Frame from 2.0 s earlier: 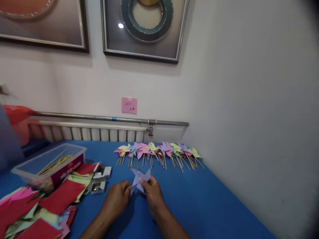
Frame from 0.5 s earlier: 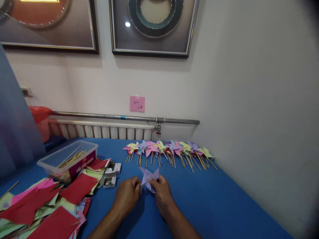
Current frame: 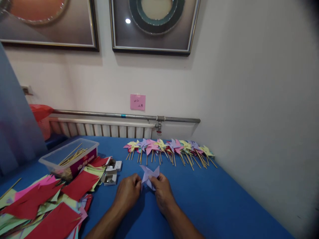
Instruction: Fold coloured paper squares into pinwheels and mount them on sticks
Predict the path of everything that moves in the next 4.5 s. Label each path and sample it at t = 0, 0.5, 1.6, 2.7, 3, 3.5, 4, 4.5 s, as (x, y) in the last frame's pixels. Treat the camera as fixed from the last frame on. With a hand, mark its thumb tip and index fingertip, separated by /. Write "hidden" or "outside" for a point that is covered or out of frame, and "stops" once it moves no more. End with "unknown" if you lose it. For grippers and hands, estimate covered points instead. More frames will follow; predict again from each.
left hand: (138, 182)/(140, 186) (138, 182)/(140, 185) (138, 182)/(140, 185) (139, 182)/(141, 186) (139, 182)/(141, 186) (139, 182)/(141, 186) (140, 183)/(142, 187) (141, 189)/(141, 192)

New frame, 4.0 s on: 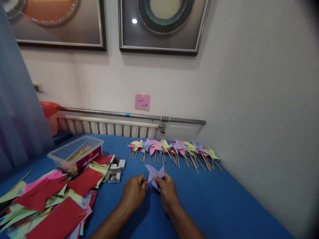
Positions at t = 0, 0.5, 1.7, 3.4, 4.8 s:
purple paper pinwheel: (155, 176) (155, 178) (139, 160) (217, 153) (217, 153)
thin wooden stick: hidden hidden (141, 183) (219, 166) (220, 166)
left hand: (143, 183)/(145, 187) (144, 188)/(145, 192) (144, 172)/(140, 176) (147, 190)/(148, 194) (142, 188)/(142, 189)
right hand: (153, 175)/(154, 173) (154, 176)/(154, 174) (141, 189)/(144, 189) (219, 171)/(219, 173) (140, 192)/(143, 205)

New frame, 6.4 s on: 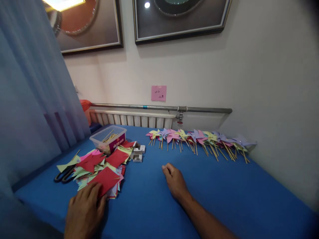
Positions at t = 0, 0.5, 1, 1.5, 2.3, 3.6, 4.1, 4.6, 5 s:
red paper square: (105, 181) (105, 176) (106, 174) (108, 172) (174, 162) (168, 164) stops
left hand: (101, 193)/(101, 186) (103, 182)/(106, 184) (103, 177)/(107, 179) (103, 171)/(106, 177) (169, 164)/(171, 168) (165, 156)/(161, 159) (162, 158)/(161, 159) (164, 156)/(160, 157) (164, 156)/(160, 158)
right hand: (163, 165)/(166, 175) (162, 165)/(166, 175) (162, 165)/(166, 175) (162, 165)/(166, 175) (174, 158)/(173, 162) (168, 160)/(166, 160) unknown

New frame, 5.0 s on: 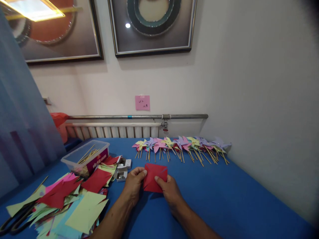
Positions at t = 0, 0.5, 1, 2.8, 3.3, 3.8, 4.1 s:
red paper square: (155, 179) (158, 179) (157, 179) (154, 180) (153, 181) (149, 178) (145, 175)
left hand: (150, 170)/(146, 172) (150, 175)/(154, 178) (150, 175)/(153, 178) (153, 173)/(148, 180) (154, 177)/(146, 181) (149, 174)/(143, 178) (145, 174)/(141, 176)
right hand: (154, 175)/(153, 175) (154, 173)/(153, 176) (154, 172)/(152, 176) (152, 175)/(152, 180) (152, 178)/(151, 181) (154, 175)/(152, 169) (154, 185)/(146, 179)

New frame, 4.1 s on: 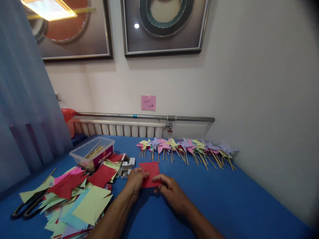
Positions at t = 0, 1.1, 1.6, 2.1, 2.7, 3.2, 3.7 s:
red paper square: (149, 175) (156, 178) (156, 179) (156, 179) (151, 174) (152, 171) (155, 174)
left hand: (149, 173)/(145, 175) (156, 177)/(152, 178) (157, 177)/(152, 178) (158, 178)/(152, 179) (151, 169)/(145, 174) (154, 172)/(148, 174) (157, 174)/(153, 176)
right hand: (158, 185)/(150, 178) (155, 177)/(156, 168) (156, 177)/(158, 167) (155, 178)/(156, 173) (157, 184)/(157, 167) (155, 181)/(151, 181) (157, 177)/(159, 182)

